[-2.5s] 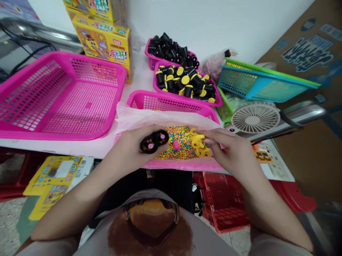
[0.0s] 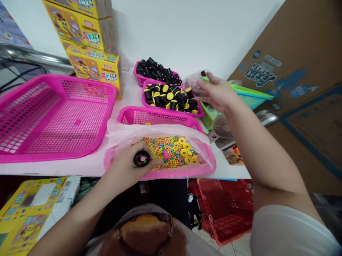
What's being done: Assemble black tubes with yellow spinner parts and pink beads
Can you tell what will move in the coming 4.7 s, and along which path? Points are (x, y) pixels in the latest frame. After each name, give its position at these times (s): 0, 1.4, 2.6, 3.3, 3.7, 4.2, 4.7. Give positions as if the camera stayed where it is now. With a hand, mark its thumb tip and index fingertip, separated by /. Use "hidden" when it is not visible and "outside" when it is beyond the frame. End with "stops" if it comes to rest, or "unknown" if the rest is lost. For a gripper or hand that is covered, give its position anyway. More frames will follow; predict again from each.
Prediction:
black tube with pink bead: (142, 159) (159, 166) (169, 177) (171, 179) (171, 179) (168, 179) (168, 183)
yellow plastic spinner part: hidden (166, 166) (170, 176) (172, 178) stops
left hand: (161, 159)/(149, 162) (163, 171)/(166, 166) (167, 171)/(159, 160) (170, 172)/(162, 162) (168, 172)/(164, 161) (164, 168)/(162, 158) (171, 176)/(164, 163)

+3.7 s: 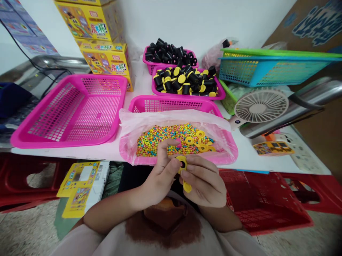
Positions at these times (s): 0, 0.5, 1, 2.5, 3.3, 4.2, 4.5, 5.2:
black tube with pink bead: (181, 165) (178, 165) (177, 169) (178, 167) (179, 169) (177, 172) (176, 182) (167, 171)
yellow plastic spinner part: (182, 164) (178, 164) (179, 165) (181, 157) (181, 164) (181, 165) (186, 185) (174, 173)
right hand: (183, 179)/(178, 175) (181, 179)/(173, 174) (182, 175)/(177, 177) (177, 173)/(179, 156) (186, 179)/(183, 175) (179, 187)/(182, 162) (192, 197)/(172, 161) (168, 183)/(163, 155)

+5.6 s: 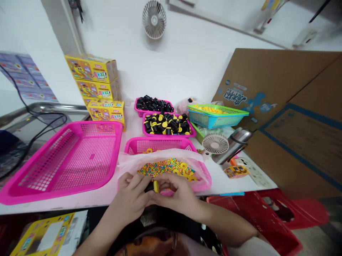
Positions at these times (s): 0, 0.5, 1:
black tube with pink bead: (150, 186) (150, 180) (145, 175)
yellow plastic spinner part: (156, 186) (155, 179) (148, 174)
left hand: (147, 187)/(151, 195) (147, 179)/(151, 185) (140, 176)/(147, 181)
right hand: (149, 200)/(150, 183) (152, 177)/(152, 177) (147, 187)/(145, 174)

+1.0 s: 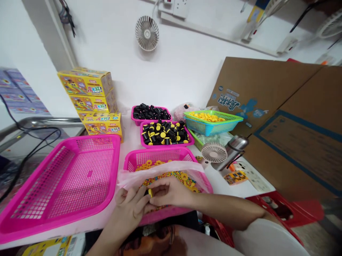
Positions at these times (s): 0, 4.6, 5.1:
pink basket of black tubes: (151, 114) hidden (153, 105)
left hand: (142, 196)/(149, 199) (121, 216)/(127, 203) (119, 211)/(127, 198)

